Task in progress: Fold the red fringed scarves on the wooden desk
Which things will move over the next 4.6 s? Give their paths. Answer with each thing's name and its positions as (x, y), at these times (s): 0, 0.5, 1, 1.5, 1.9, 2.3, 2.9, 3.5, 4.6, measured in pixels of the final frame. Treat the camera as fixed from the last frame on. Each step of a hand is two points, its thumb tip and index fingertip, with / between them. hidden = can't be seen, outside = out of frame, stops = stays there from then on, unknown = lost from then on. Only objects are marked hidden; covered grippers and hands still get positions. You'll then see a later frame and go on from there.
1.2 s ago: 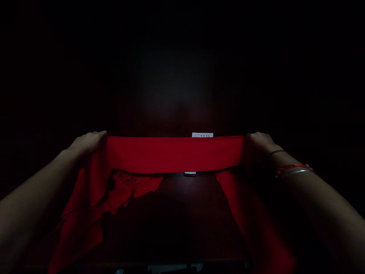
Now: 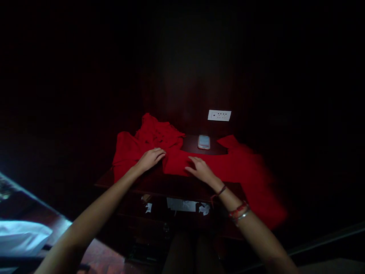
red fringed scarf: (181, 162) (184, 161) (181, 160) (181, 160) (180, 160) (176, 158) (176, 159) (176, 158) (174, 156)
left hand: (165, 155)/(166, 156) (172, 154)/(173, 153) (154, 154)/(157, 150) (161, 145)/(161, 146) (162, 146)/(161, 147) (165, 157)/(165, 154) (165, 158)/(166, 161) (166, 154)/(167, 152) (156, 148)/(157, 147)
right hand: (189, 166)/(189, 157) (177, 157)/(174, 156) (187, 151)/(183, 149) (187, 155)/(186, 150) (180, 156)/(179, 153) (179, 158)/(179, 155) (179, 155)/(178, 156) (178, 155)/(178, 157) (179, 165)/(175, 168)

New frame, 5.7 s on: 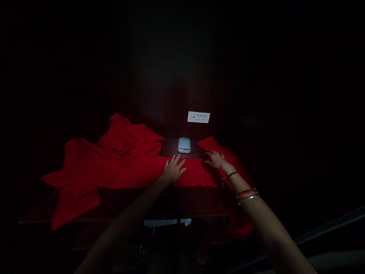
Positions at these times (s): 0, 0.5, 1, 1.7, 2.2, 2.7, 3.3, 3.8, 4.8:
red fringed scarf: (151, 172) (152, 168) (153, 171) (153, 170) (153, 167) (152, 169) (153, 167) (163, 175) (153, 166)
left hand: (185, 169)/(184, 161) (187, 168)/(187, 160) (189, 168)/(187, 160) (185, 167)/(183, 160) (181, 161)/(180, 156) (187, 168)/(188, 162) (189, 170)/(190, 163) (177, 169)/(181, 164) unknown

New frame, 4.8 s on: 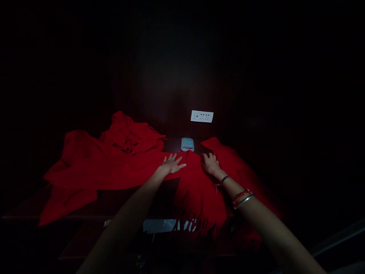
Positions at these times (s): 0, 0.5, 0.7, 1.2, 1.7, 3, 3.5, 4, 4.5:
right hand: (202, 163)/(202, 156) (195, 171)/(195, 171) (196, 166)/(195, 167) (193, 168)/(195, 165) (196, 163)/(197, 158) (188, 166)/(191, 159) (212, 165)/(211, 165) (211, 160)/(210, 154) (213, 166)/(209, 161)

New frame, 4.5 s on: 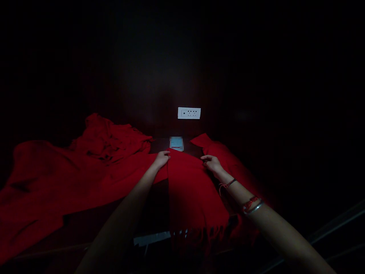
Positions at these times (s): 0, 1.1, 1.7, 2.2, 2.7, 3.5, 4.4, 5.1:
red fringed scarf: (141, 169) (140, 171) (135, 171) (136, 169) (137, 169) (134, 170) stops
left hand: (170, 157)/(170, 151) (175, 157)/(176, 153) (171, 164)/(171, 155) (169, 168)/(170, 158) (172, 172)/(168, 156) (171, 167)/(168, 160) stops
right hand: (204, 164)/(200, 159) (200, 163)/(199, 152) (195, 159)/(193, 153) (197, 164)/(194, 155) (201, 165)/(195, 162) (183, 195)/(180, 180) (187, 183)/(179, 180) (189, 171)/(182, 167)

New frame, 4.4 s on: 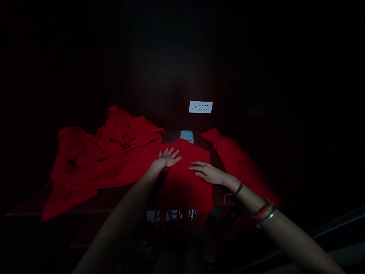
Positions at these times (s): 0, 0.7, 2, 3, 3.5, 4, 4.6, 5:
red fringed scarf: (148, 158) (148, 159) (153, 161) (176, 163) (169, 159) (182, 162) (169, 164) (171, 166)
left hand: (182, 157)/(178, 151) (182, 157)/(178, 150) (105, 148)/(96, 142) (171, 154)/(174, 145) (135, 128)/(144, 120) (168, 153)/(167, 137) (136, 171)/(138, 157) (138, 167)/(140, 152)
right hand: (196, 173)/(188, 169) (198, 162)/(191, 158) (185, 155)/(187, 149) (191, 145)/(193, 138) (197, 146)/(197, 133) (232, 130)/(243, 122) (215, 139)/(212, 138) (239, 124)/(240, 126)

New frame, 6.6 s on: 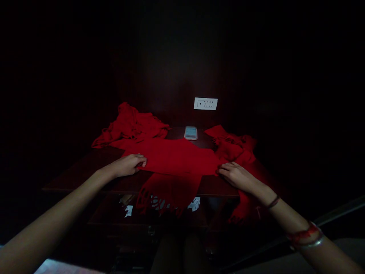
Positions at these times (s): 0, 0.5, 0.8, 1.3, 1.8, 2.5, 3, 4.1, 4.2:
red fringed scarf: (177, 161) (182, 162) (179, 159) (179, 158) (185, 149) (181, 152) (179, 146) (179, 156) (180, 157)
left hand: (138, 168)/(144, 169) (173, 168)/(177, 165) (172, 160)/(174, 159) (166, 156)/(170, 155) (146, 145)/(153, 141) (123, 155)/(130, 152) (123, 155)/(128, 151) (115, 156)/(117, 150) (117, 157)/(120, 148)
right hand: (222, 175)/(217, 174) (196, 178)/(194, 166) (186, 172)/(188, 162) (233, 145)/(232, 144) (256, 115)/(251, 118) (235, 137)/(234, 143) (248, 104)/(249, 103) (252, 152)/(249, 155) (247, 149)/(243, 150)

